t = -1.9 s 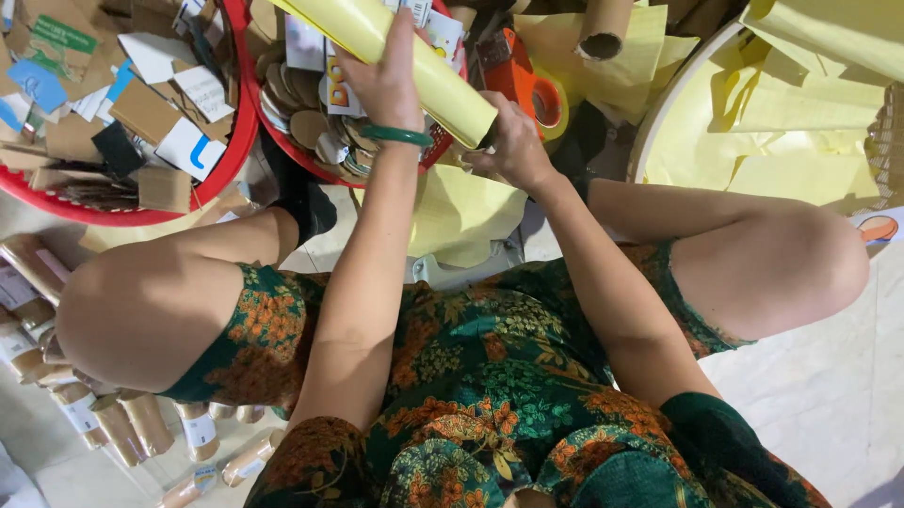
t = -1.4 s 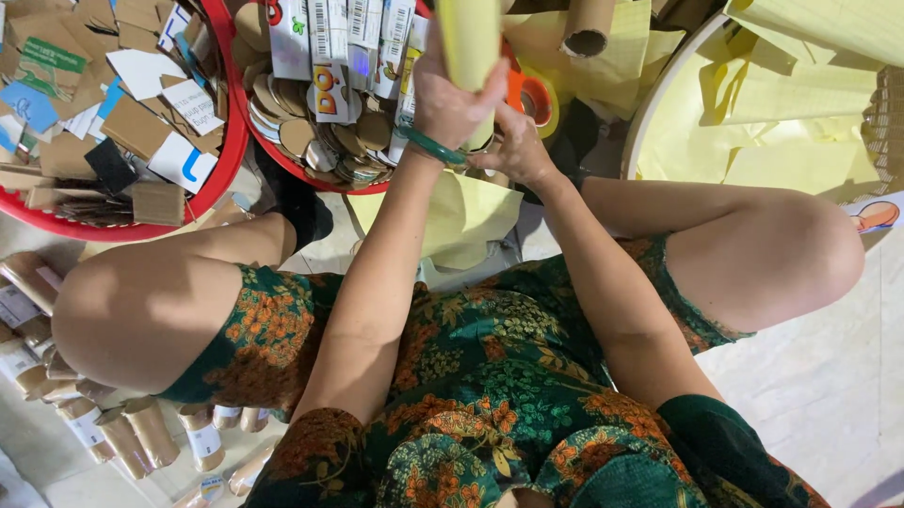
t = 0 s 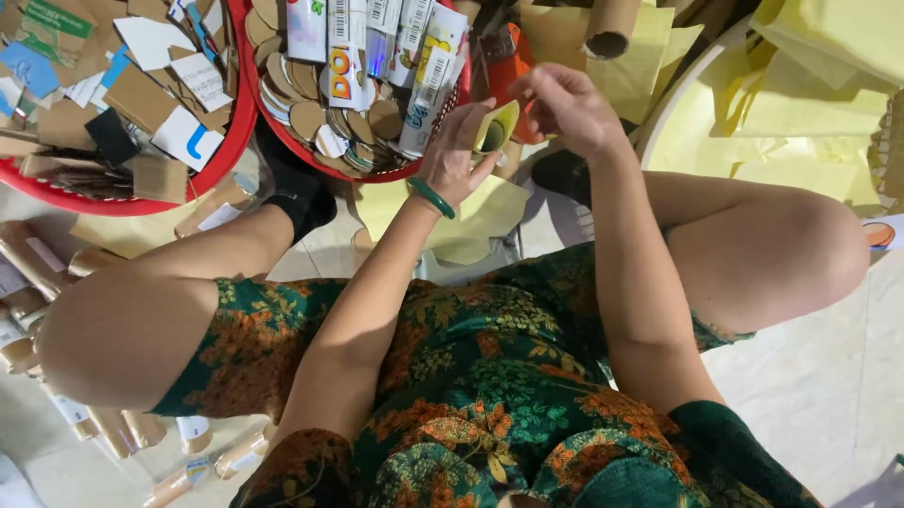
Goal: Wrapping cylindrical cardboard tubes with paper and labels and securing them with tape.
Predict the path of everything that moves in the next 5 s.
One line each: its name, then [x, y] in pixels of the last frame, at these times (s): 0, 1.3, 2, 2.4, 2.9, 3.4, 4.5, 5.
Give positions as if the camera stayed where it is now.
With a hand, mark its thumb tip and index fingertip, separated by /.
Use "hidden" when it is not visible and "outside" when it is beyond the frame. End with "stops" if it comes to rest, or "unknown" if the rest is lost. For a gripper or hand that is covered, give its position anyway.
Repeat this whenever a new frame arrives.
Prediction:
yellow paper-wrapped roll: [493, 130] [480, 156] [466, 148] [477, 154] [491, 115] hidden hidden hidden
cardboard tube with white label: [484, 152] [480, 164] [469, 154] [476, 159] [480, 131] [480, 131] [480, 107] [461, 75]
orange tape dispenser: [511, 73] [511, 73] [519, 79] [552, 87] [561, 93] [541, 103] [553, 98] [570, 72]
left hand: [496, 157]/[487, 105] [472, 152]/[483, 134] [456, 150]/[458, 127] [469, 153]/[471, 134] [399, 113]/[401, 93] [467, 102]/[462, 95] [491, 126]/[486, 89] unknown
right hand: [519, 94]/[515, 101] [521, 101]/[534, 98] [525, 89]/[533, 60] [569, 100]/[576, 59] [575, 104]/[576, 70] [559, 112]/[564, 86] [573, 106]/[576, 79] [589, 80]/[588, 59]

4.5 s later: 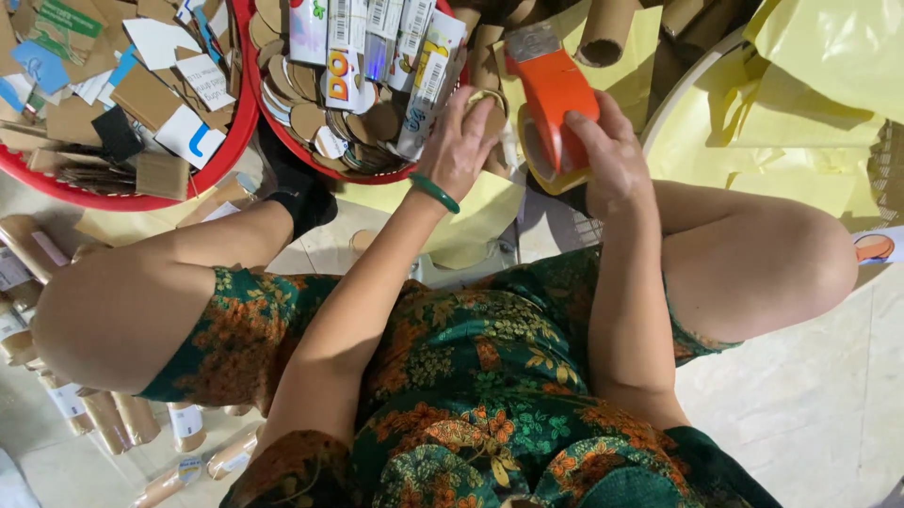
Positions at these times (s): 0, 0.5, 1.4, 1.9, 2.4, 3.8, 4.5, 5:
cardboard tube with white label: [482, 116] [462, 83] [416, 11] [414, 16] [422, 29] [427, 17] [395, 12] [430, 36]
orange tape dispenser: [554, 107] [568, 85] [554, 77] [555, 85] [546, 85] [544, 89] [546, 84] [549, 83]
white-faced cardboard disc: hidden hidden hidden hidden [421, 19] outside outside [436, 19]
right hand: [575, 115]/[578, 88] [590, 90]/[589, 68] [561, 89]/[568, 70] [561, 94]/[569, 73] [550, 104]/[561, 80] [549, 102]/[559, 78] stops

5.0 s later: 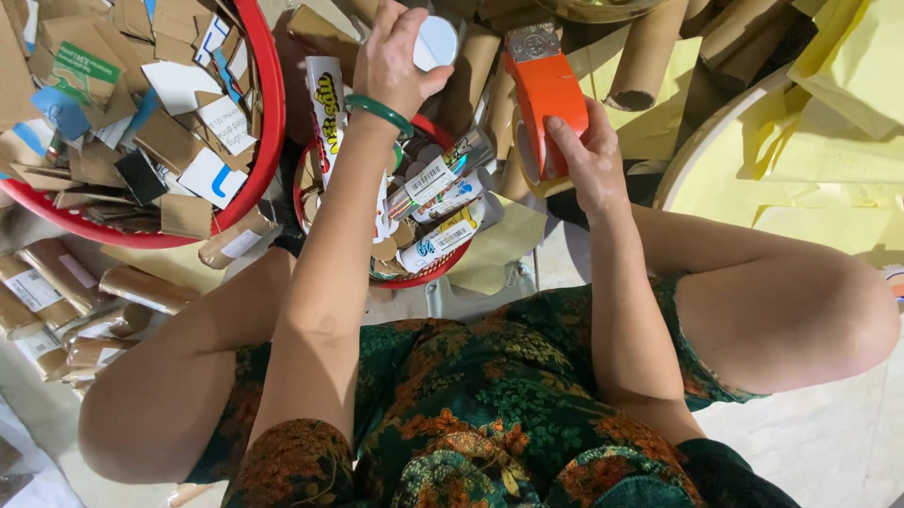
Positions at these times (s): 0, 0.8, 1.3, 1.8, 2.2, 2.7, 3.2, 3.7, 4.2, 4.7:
cardboard tube with white label: [428, 59] [429, 60] [429, 61] [427, 60] [413, 49] [425, 68] [425, 68] [434, 79] [448, 80] [416, 63]
orange tape dispenser: [547, 104] [546, 106] [545, 107] [544, 103] [526, 110] [524, 107] [550, 134] [505, 123] [536, 120] [524, 95]
white-faced cardboard disc: [434, 42] [436, 42] [435, 43] [434, 39] [417, 18] [430, 45] [430, 45] [433, 64] [449, 61] [421, 43]
left hand: [445, 69]/[424, 12] [449, 76]/[427, 7] [447, 73]/[422, 7] [447, 73]/outside [453, 15]/[456, 21] outside/[432, 13] outside [480, 70]/[423, 10] [468, 74]/[433, 31] [432, 77]/[405, 3]
right hand: [551, 121]/[563, 95] [549, 122]/[560, 97] [550, 122]/[561, 95] [548, 123]/[562, 93] [540, 166]/[557, 96] [536, 157]/[550, 74] [549, 155]/[572, 98] [499, 148]/[525, 90] [480, 155]/[500, 105] [531, 129]/[545, 62]

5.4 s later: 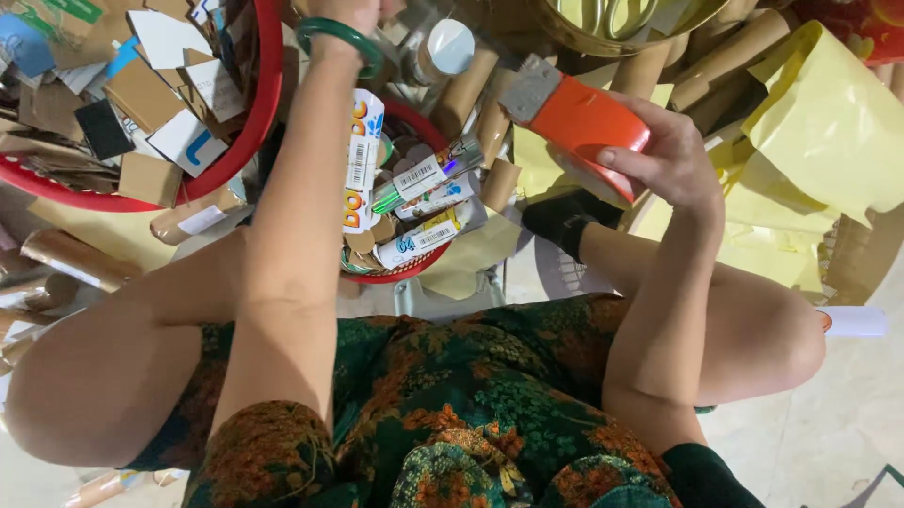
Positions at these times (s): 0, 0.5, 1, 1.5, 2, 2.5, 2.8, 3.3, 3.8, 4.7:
cardboard tube with white label: [435, 59] [450, 60] [463, 61] [466, 75] [436, 79] [400, 82] [416, 93] [512, 89] [552, 96] [544, 25]
orange tape dispenser: [582, 127] [521, 108] [515, 131] [600, 108] [557, 111] [525, 80] [511, 87] [465, 96] stops
white-faced cardboard disc: [451, 45] [456, 46] [466, 43] hidden hidden hidden hidden hidden hidden [517, 95]
left hand: [433, 1]/[432, 13] [442, 10]/outside [487, 45]/[472, 10] outside/[462, 16] [432, 75]/[447, 74] [397, 32]/[418, 34] [412, 83]/[424, 51] [491, 156]/[473, 81] [473, 173]/[477, 132] [519, 115]/[512, 87]
right hand: [597, 157]/[595, 96] [519, 137]/[538, 86] [502, 157]/[526, 96] [580, 128]/[624, 72] [542, 134]/[570, 86] [521, 120]/[500, 74] [514, 111]/[511, 80] [543, 39]/[564, 12] [672, 12]/[647, 8] [545, 76]/[529, 74]

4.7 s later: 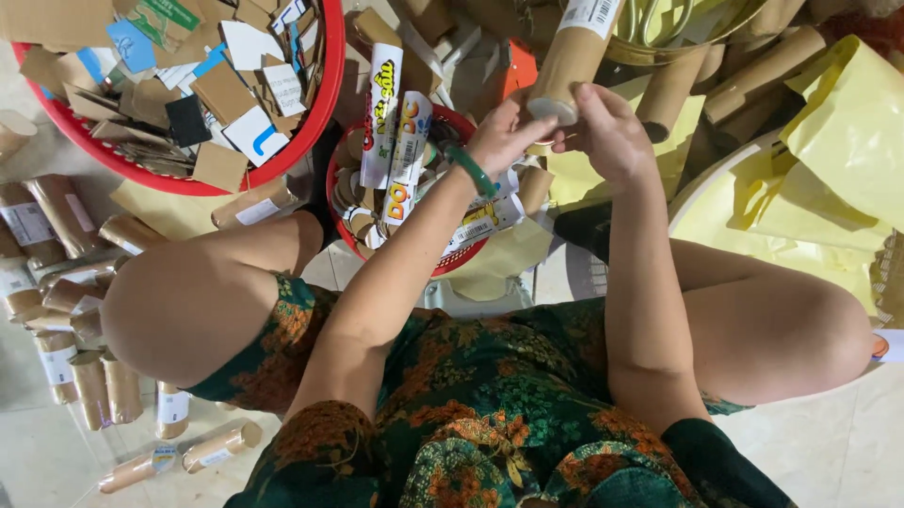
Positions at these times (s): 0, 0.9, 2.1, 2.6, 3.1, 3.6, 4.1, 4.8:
white roll with yellow lettering: [380, 116] [380, 116] [380, 116] [380, 116] [398, 97] [395, 100] [398, 101] [403, 109]
left hand: [554, 128]/[547, 103] [523, 74]/outside [468, 144]/[463, 138] [388, 134]/[362, 107] [390, 140]/[362, 115] [384, 142]/[358, 112] [387, 141]/[361, 113] [392, 142]/[367, 113]
right hand: [580, 91]/[564, 90] [623, 63]/[609, 60] [580, 95]/[576, 87] [586, 113]/[584, 105] [562, 130]/[565, 120] [592, 114]/[584, 109] [581, 119]/[583, 102] [523, 190]/[527, 178]

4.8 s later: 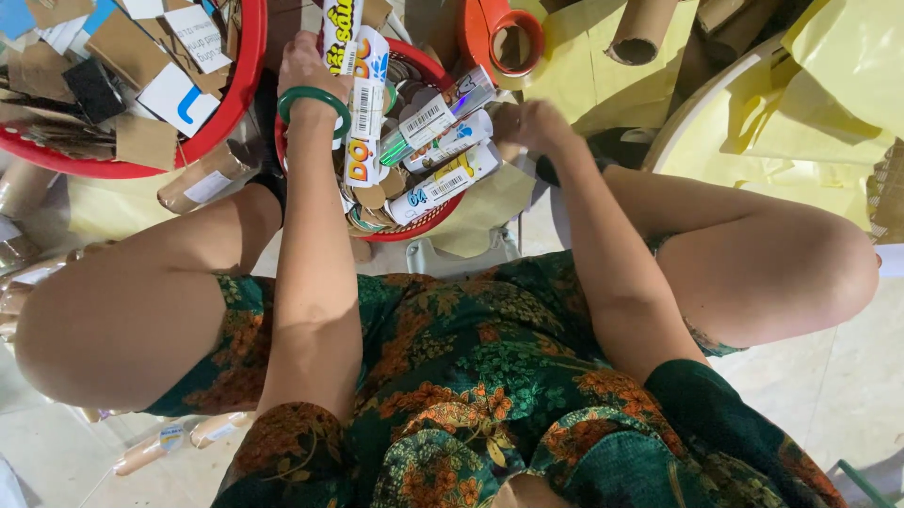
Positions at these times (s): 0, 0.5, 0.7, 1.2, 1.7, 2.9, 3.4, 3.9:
yellow paper sheet: [492, 200] [492, 200] [489, 197] [514, 154] [555, 95] [539, 38] [493, 66] [432, 124]
white roll with yellow lettering: [340, 34] [358, 28] [368, 21] [374, 15] [387, 14] [310, 37] stops
holographic roll with barcode: [434, 117] [434, 117] [434, 117] [434, 117] [434, 117] [425, 109] [335, 47] [410, 85]
left hand: [349, 80]/[316, 46] [355, 72]/[324, 32] [356, 68]/[329, 29] [355, 67]/[325, 28] [375, 51]/[340, 14] [428, 121]/[417, 80] [316, 11]/[327, 6] [413, 110]/[404, 78]
right hand: [503, 126]/[507, 111] [493, 171]/[483, 150] [491, 164]/[487, 149] [512, 109]/[521, 102] [573, 41]/[584, 36] outside/[615, 14] [592, 21]/outside [486, 94]/[490, 79]

